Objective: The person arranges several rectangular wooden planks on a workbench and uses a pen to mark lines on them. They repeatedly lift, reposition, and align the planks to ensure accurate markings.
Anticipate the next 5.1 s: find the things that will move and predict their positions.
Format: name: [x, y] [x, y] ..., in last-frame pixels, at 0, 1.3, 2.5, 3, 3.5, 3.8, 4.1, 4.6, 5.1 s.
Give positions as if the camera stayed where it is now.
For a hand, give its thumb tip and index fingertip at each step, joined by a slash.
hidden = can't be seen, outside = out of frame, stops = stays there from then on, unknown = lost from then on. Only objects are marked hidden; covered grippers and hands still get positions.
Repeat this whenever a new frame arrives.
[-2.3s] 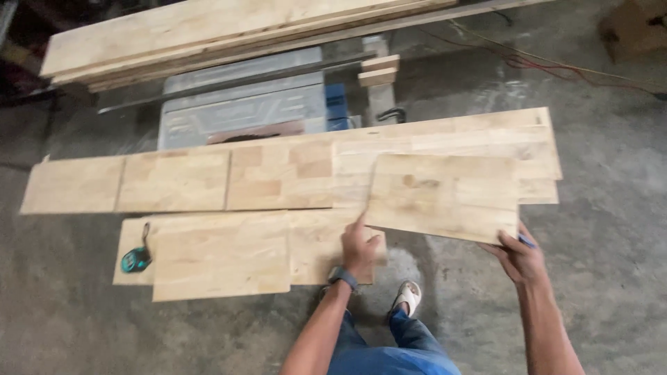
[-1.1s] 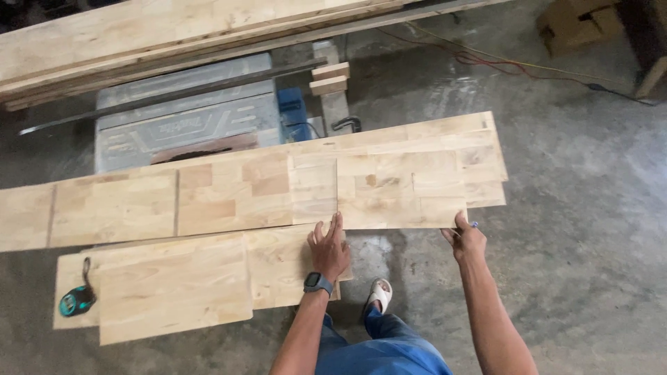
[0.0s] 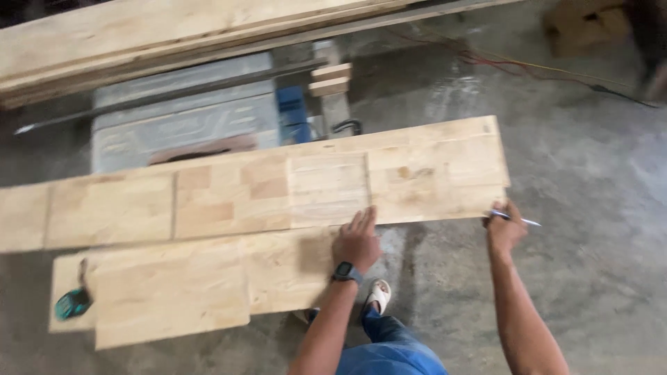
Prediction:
short wooden plank with a dark knot: [437, 182] [432, 181] [431, 184] [431, 182] [443, 164] [441, 165] [435, 163] stops
left hand: [374, 240]/[374, 207] [377, 241]/[372, 208] [387, 215]/[382, 200] [381, 213]/[379, 198] [315, 236]/[305, 219] [257, 269]/[228, 253] [248, 270]/[223, 253] stops

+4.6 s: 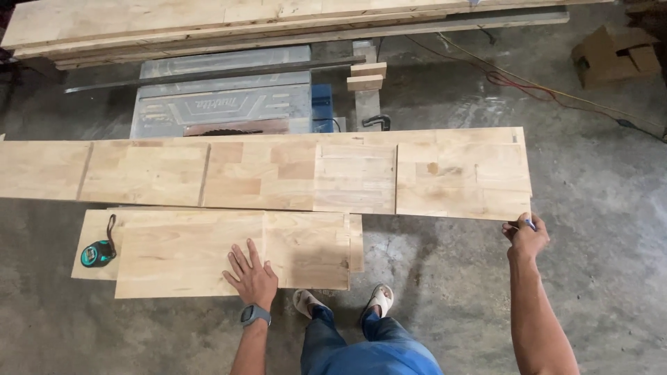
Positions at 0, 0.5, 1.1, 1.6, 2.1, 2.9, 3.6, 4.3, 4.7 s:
short wooden plank with a dark knot: [463, 181] [463, 179] [462, 180] [439, 149] [404, 151] [388, 145] [329, 141] [322, 138] [314, 135]
left hand: [267, 261]/[248, 241] [268, 261]/[249, 240] [270, 262]/[251, 241] [270, 262]/[250, 240] [269, 265]/[248, 242] [263, 269]/[245, 245] [259, 272]/[242, 244] [261, 275]/[244, 245] [270, 275]/[243, 246]
right hand: [525, 212]/[525, 211] [509, 209]/[532, 208] [506, 210]/[538, 221] [450, 183]/[516, 180] [394, 194]/[402, 205] [372, 189]/[378, 196] [322, 182]/[328, 192] [319, 195]/[321, 193] [307, 195]/[314, 186]

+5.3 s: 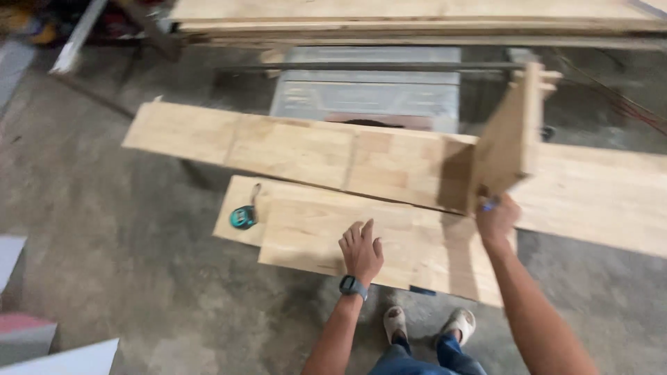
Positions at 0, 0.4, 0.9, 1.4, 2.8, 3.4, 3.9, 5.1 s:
short wooden plank with a dark knot: [505, 141] [510, 138] [509, 138] [501, 146] [490, 130] [485, 128] [526, 145] [566, 202]
left hand: [382, 239]/[373, 221] [368, 229]/[356, 206] [368, 228]/[356, 204] [374, 240]/[353, 208] stops
right hand: [481, 196]/[490, 197] [494, 191]/[489, 197] [488, 186]/[493, 200] [484, 182]/[490, 192] [469, 193]/[478, 178] [466, 195]/[479, 178] [517, 196]/[532, 182] [624, 240]/[634, 244]

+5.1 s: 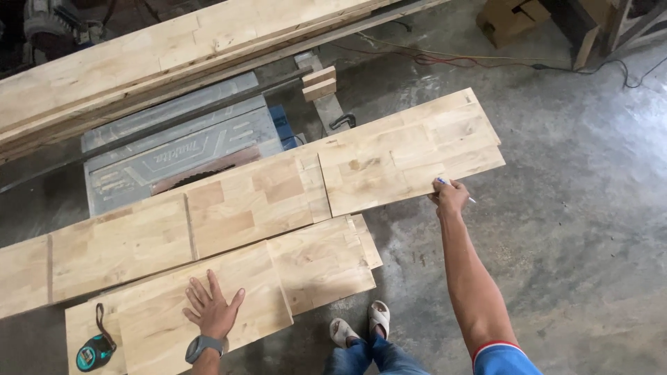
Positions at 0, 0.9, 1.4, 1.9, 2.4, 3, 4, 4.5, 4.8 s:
short wooden plank with a dark knot: [388, 170] [419, 161] [436, 154] [438, 149] [440, 153] [432, 151] [438, 152] stops
left hand: [245, 290]/[208, 271] [247, 289]/[210, 270] [244, 287]/[208, 271] [243, 287]/[206, 269] [243, 287]/[210, 268] [400, 207]/[391, 178] [391, 198]/[391, 175] [401, 198]/[392, 174] [283, 220]/[267, 206]
right hand: [435, 181]/[444, 180] [447, 181]/[449, 183] [467, 170]/[466, 174] [470, 194]/[466, 168] [454, 185]/[456, 179] [497, 176]/[499, 159] [494, 171]/[496, 156] [492, 172]/[509, 151] [414, 217]/[415, 194]

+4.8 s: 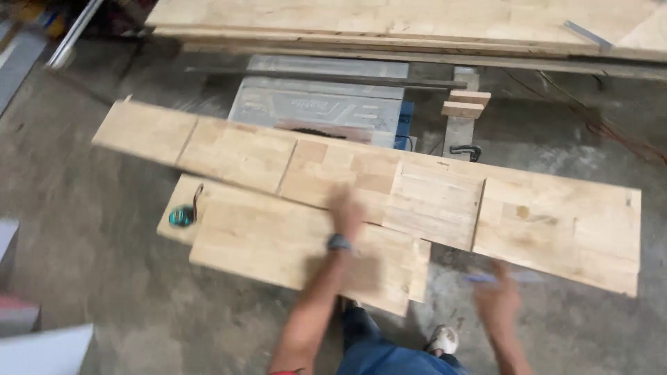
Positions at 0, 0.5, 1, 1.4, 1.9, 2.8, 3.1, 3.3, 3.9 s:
short wooden plank with reddish patchwork: [339, 181] [342, 174] [389, 188] [404, 195] [406, 193] [394, 189] [390, 188] [390, 190] [361, 158]
left hand: [358, 204]/[352, 185] [306, 185]/[288, 175] [344, 193]/[332, 180] [358, 209]/[349, 185] [348, 217]/[351, 186] [337, 207]/[336, 190] [338, 206]/[331, 196] [342, 198]/[332, 199] [357, 177]/[341, 163]
right hand: [481, 277]/[497, 257] [362, 223]/[388, 203] [412, 219]/[441, 210] [419, 232]/[455, 225] [424, 246]/[456, 230] [425, 246]/[444, 221] [420, 239]/[434, 228] [412, 240]/[427, 232] [361, 231]/[379, 202]

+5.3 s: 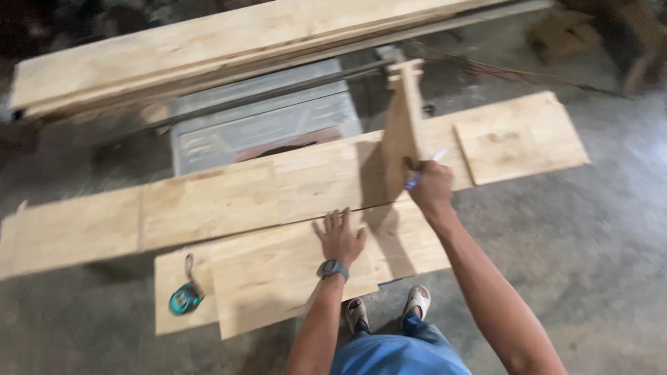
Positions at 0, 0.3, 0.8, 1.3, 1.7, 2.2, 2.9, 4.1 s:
short wooden plank with reddish patchwork: [401, 135] [403, 131] [408, 137] [404, 168] [393, 168] [393, 170] [348, 180] [338, 182]
left hand: [362, 232]/[348, 209] [361, 231]/[349, 210] [362, 233]/[348, 211] [356, 224]/[334, 205] [354, 223]/[335, 208] [351, 218]/[331, 206] [303, 217]/[295, 215] [293, 219]/[284, 215]
right hand: [410, 168]/[414, 171] [404, 164]/[411, 170] [418, 160]/[425, 172] [434, 187]/[433, 187] [442, 183]/[443, 185] [439, 188]/[450, 184] [395, 203]/[404, 194] [395, 212]/[396, 194]

